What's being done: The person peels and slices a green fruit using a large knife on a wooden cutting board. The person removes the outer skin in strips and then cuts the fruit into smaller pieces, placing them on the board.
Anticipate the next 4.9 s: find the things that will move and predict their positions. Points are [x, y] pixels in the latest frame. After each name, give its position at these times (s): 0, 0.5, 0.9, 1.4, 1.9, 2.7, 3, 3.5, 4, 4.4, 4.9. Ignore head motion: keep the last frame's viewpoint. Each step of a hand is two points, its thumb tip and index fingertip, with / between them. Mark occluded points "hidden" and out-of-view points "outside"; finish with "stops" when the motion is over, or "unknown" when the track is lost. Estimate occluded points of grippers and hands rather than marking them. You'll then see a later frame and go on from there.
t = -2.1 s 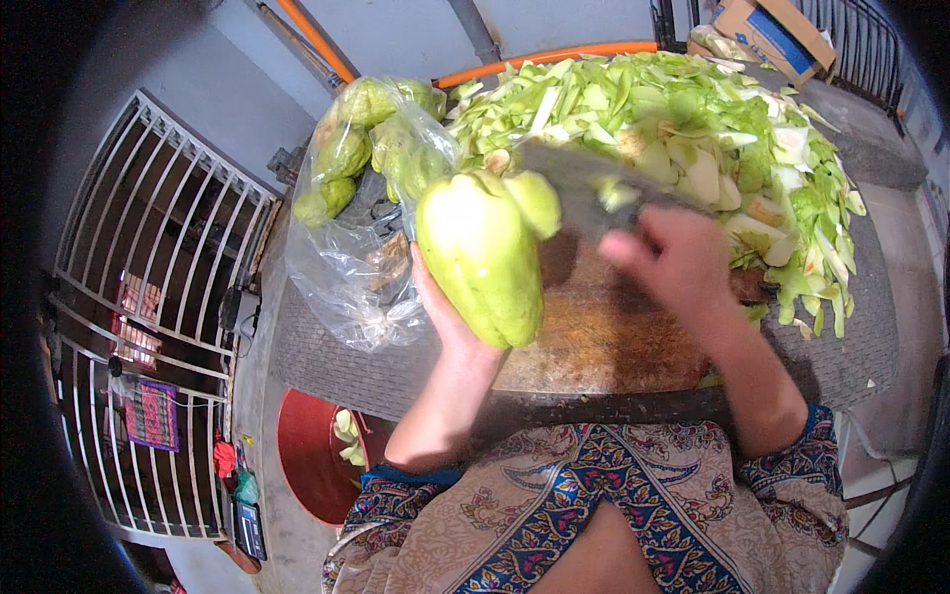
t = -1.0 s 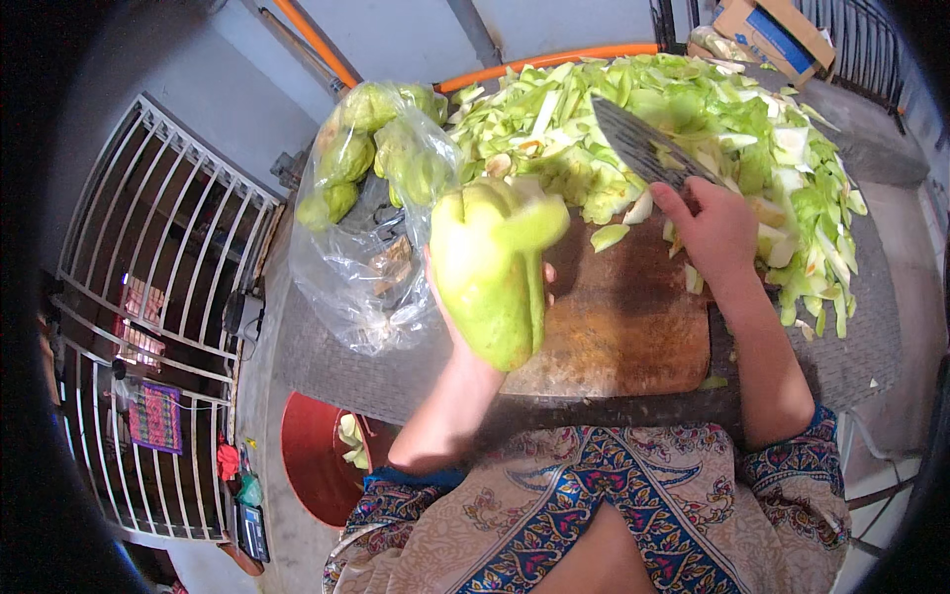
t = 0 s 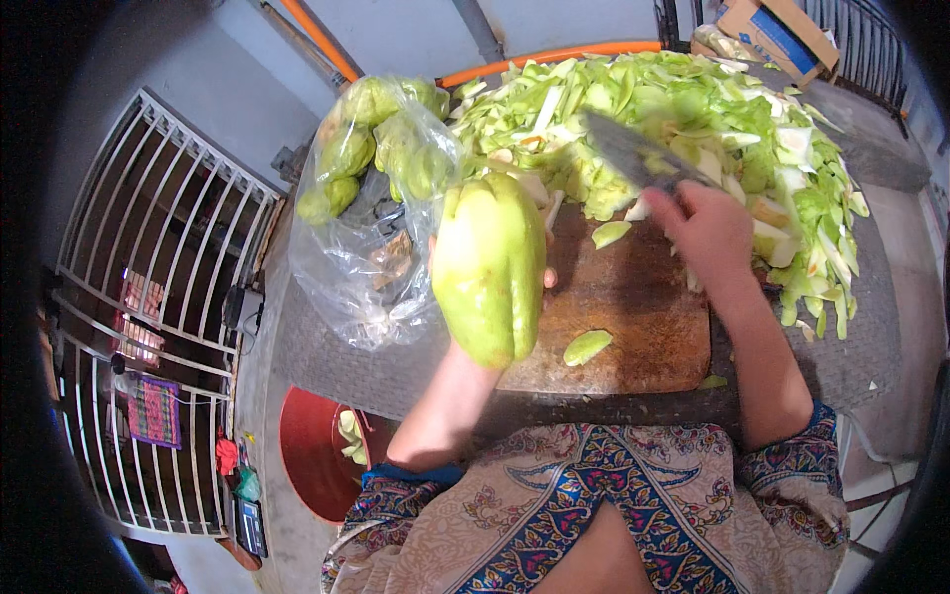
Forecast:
green chayote fruit: [488, 269] [501, 219] [513, 230] [506, 265] [503, 278] [524, 268] [527, 223] [515, 267] [518, 231] [533, 278] [513, 228]
large cleaver knife: [641, 159] [544, 287] [535, 304] [590, 215] [581, 230] [569, 255] [546, 293] [636, 156] [533, 316] [632, 151] [549, 295]
left hand: [441, 239]/[516, 219] [460, 237]/[520, 203] [464, 251]/[513, 227] [461, 248]/[507, 221] [469, 246]/[536, 233] [456, 245]/[528, 219] [473, 251]/[537, 236] [426, 258]/[527, 205] [454, 258]/[532, 227] [439, 278]/[546, 221] [441, 273]/[504, 227]
right hand: [644, 198]/[685, 220] [562, 357]/[622, 327] [553, 369]/[612, 336] [599, 278]/[656, 275] [585, 284]/[641, 277] [570, 317]/[627, 305] [571, 362]/[632, 326] [642, 200]/[685, 221] [550, 393]/[612, 351] [643, 212]/[686, 232] [562, 367]/[630, 327]

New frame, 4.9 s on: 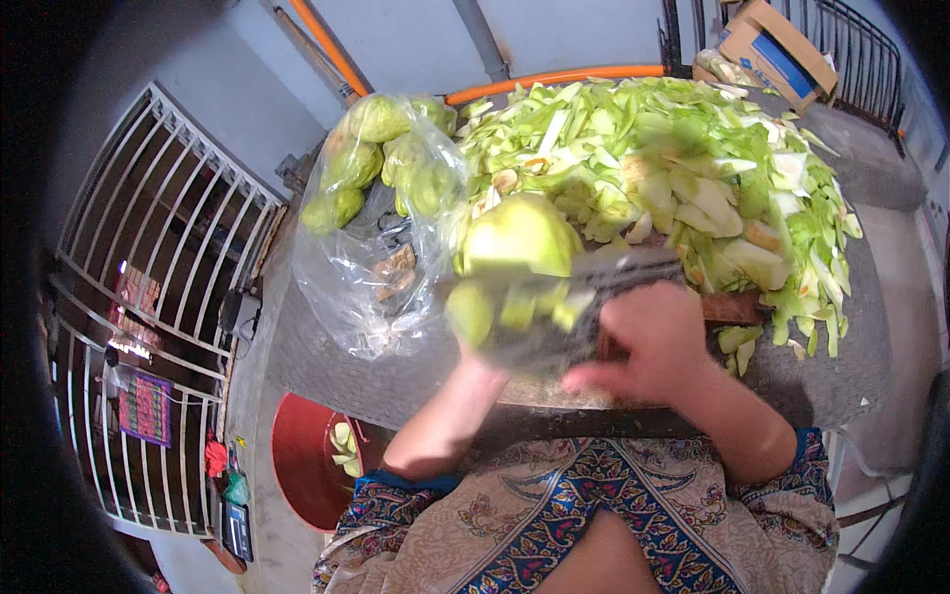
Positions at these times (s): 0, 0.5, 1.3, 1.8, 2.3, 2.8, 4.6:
green chayote fruit: [518, 245] [541, 317] [514, 290] [543, 235] [507, 274] [514, 240] [524, 245]
large cleaver knife: [552, 310] [571, 265] [566, 281] [555, 301] [607, 225] [545, 320] [535, 331]
left hand: [447, 286]/[509, 245] [477, 271]/[530, 248] [472, 275]/[525, 246] [494, 276]/[540, 265] [445, 269]/[496, 241] [447, 266]/[499, 240] [459, 259]/[517, 232]
right hand: [563, 380]/[629, 343] [581, 327]/[639, 307] [566, 342]/[623, 331] [560, 370]/[620, 348] [594, 280]/[650, 287] [556, 392]/[618, 355] [553, 401]/[615, 371]

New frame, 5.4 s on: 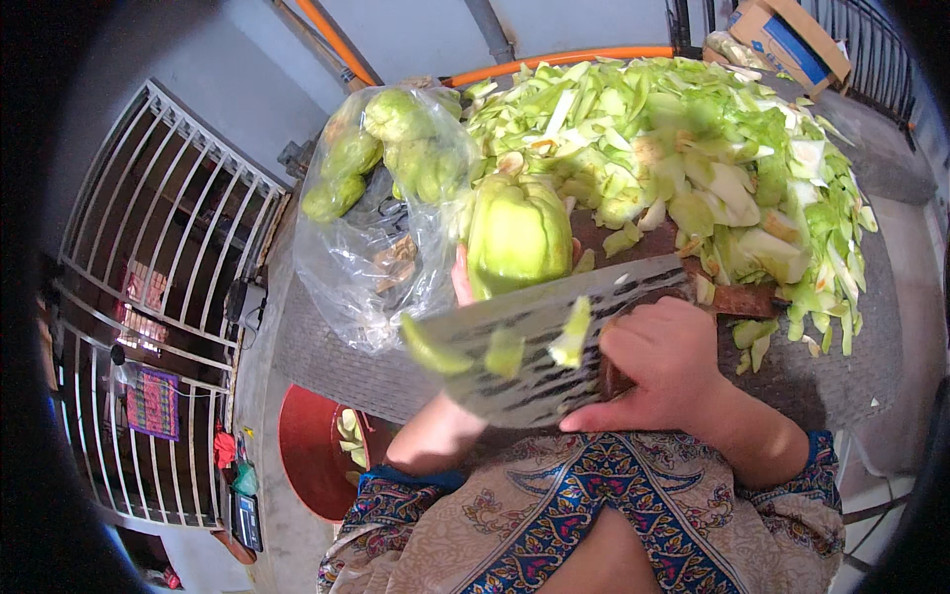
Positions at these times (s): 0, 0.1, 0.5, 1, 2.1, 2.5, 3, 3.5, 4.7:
green chayote fruit: [520, 242] [526, 244] [485, 269] [540, 228] [525, 224] [535, 230] [522, 284] [531, 234] [498, 242]
large cleaver knife: [534, 342] [534, 344] [675, 150] [551, 311] [565, 280] [558, 298] [608, 232] [558, 313] [644, 183]
left hand: [451, 249]/[533, 219] [452, 248]/[537, 217] [435, 255]/[508, 221] [473, 252]/[528, 233] [473, 253]/[529, 235] [474, 254]/[544, 243] [453, 269]/[521, 233] [464, 249]/[525, 228] [506, 275]/[477, 206]
right hand: [561, 423]/[629, 368] [557, 427]/[624, 370] [673, 193]/[704, 226] [561, 389]/[622, 355] [573, 358]/[633, 336] [568, 377]/[633, 348] [604, 288]/[665, 285] [576, 387]/[640, 348] [638, 237]/[680, 246]

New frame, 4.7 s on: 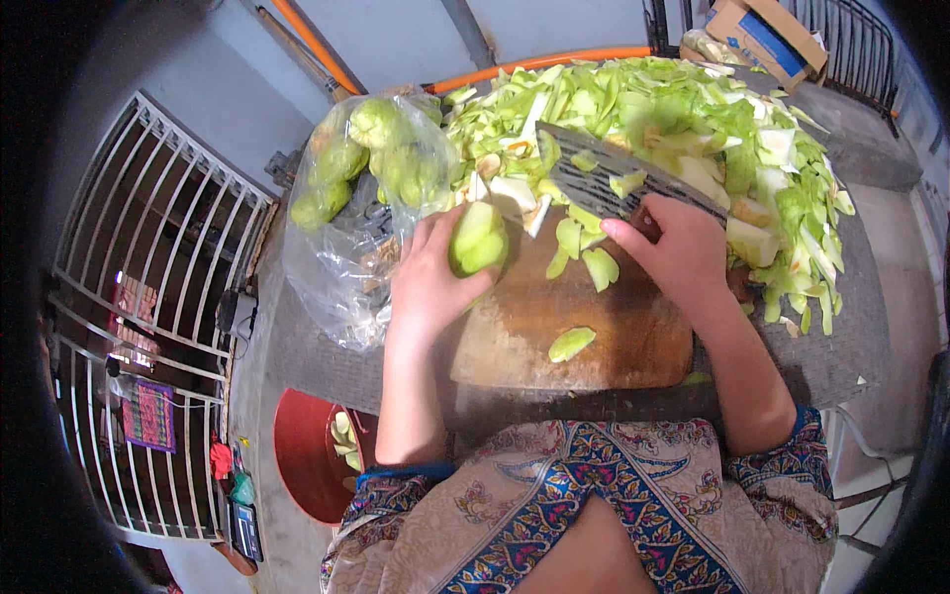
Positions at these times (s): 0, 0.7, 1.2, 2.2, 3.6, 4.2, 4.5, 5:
green chayote fruit: [477, 241] [484, 273] [461, 269] [476, 289] [545, 173] [563, 175] [559, 173] [569, 189]
large cleaver knife: [612, 178] [628, 213] [576, 344] [555, 134] [597, 244] [714, 179] [729, 182] [704, 211]
left hand: [485, 272]/[456, 207] [504, 180]/[500, 165] [461, 239]/[463, 214] [458, 258]/[446, 232] [534, 247]/[474, 193] [576, 193]/[539, 145] [502, 221]/[488, 200] [589, 173]/[576, 142]
right hand: [607, 229]/[650, 236] [644, 279]/[681, 276] [585, 380]/[628, 352] [570, 130]/[623, 166] [629, 302]/[652, 297] [743, 263]/[743, 262] [750, 262]/[750, 269] [735, 289]/[737, 287]

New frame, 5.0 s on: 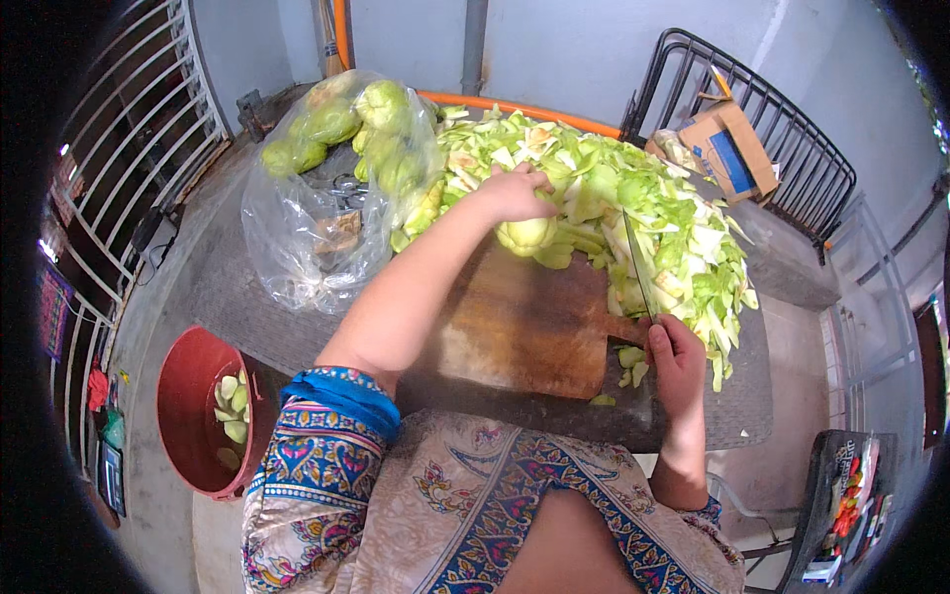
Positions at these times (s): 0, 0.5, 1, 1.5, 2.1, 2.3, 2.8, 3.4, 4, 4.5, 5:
green chayote fruit: [525, 224] [492, 293] [490, 278] [491, 276] [498, 282] [488, 288] [479, 262] [491, 253] [484, 258] [481, 258] [477, 251]
large cleaver knife: [638, 267] [601, 286] [486, 330] [479, 332] [554, 273] [528, 293] [499, 295] [498, 283] [502, 267] [497, 231] [525, 236]
left hand: [549, 216]/[545, 188] [510, 316]/[533, 253] [486, 314]/[463, 242] [484, 316]/[471, 250] [489, 338]/[506, 289] [491, 335]/[485, 271] [465, 303]/[451, 251] [491, 291]/[460, 238] [487, 290]/[458, 234] [488, 289]/[459, 228] [477, 276]/[447, 227]
right hand: [651, 329]/[650, 331] [614, 346]/[624, 349] [493, 385]/[513, 370] [481, 387]/[501, 377] [574, 319]/[582, 330] [542, 346]/[562, 342] [506, 355]/[513, 310] [505, 339]/[500, 293] [513, 312]/[516, 281] [506, 266]/[508, 242] [543, 273]/[539, 247]

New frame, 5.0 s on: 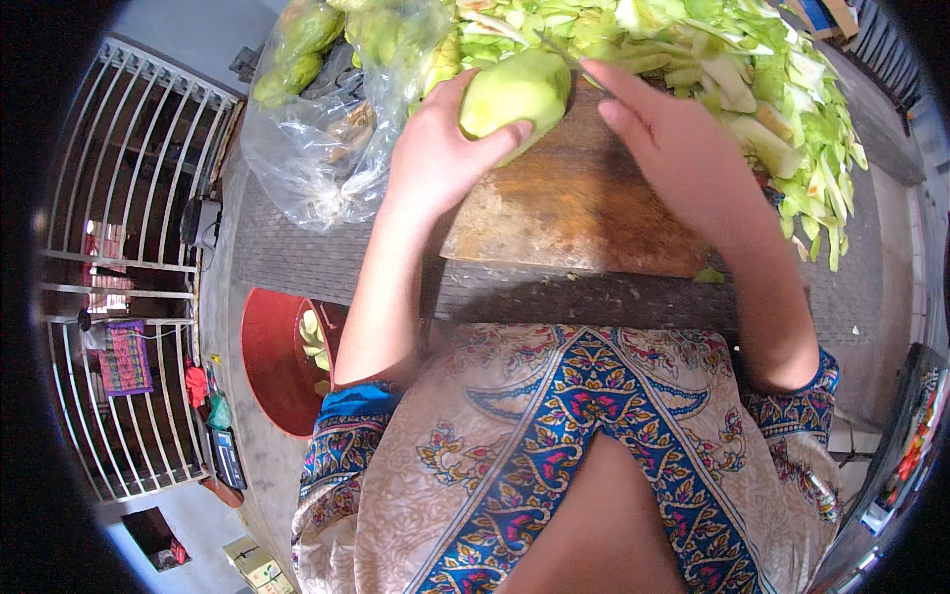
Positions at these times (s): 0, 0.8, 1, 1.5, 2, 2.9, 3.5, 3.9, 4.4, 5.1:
green chayote fruit: [515, 98] [537, 86] [547, 71] [544, 65] [546, 63] [539, 77] [539, 65] [528, 84] [604, 86] [669, 94]
large cleaver knife: [570, 62] [574, 71] [573, 73] [544, 94] [527, 85] [526, 48] [580, 30] [561, 31] [659, 40] [652, 126]
left hand: [521, 129]/[469, 79] [529, 131]/[509, 53] [550, 97]/[524, 42] [532, 98]/[515, 47] [543, 100]/[516, 68] [549, 100]/[504, 72] [557, 92]/[506, 46] [509, 70]/[484, 61] [604, 114]/[557, 59] [649, 132]/[636, 84]
right hand: [608, 108]/[595, 75] [616, 143]/[607, 95] [610, 150]/[599, 88] [591, 195]/[553, 111] [553, 163]/[565, 114] [554, 103]/[569, 94] [586, 54]/[589, 42] [605, 74]/[592, 49] [696, 95]/[684, 52] [668, 234]/[656, 160]

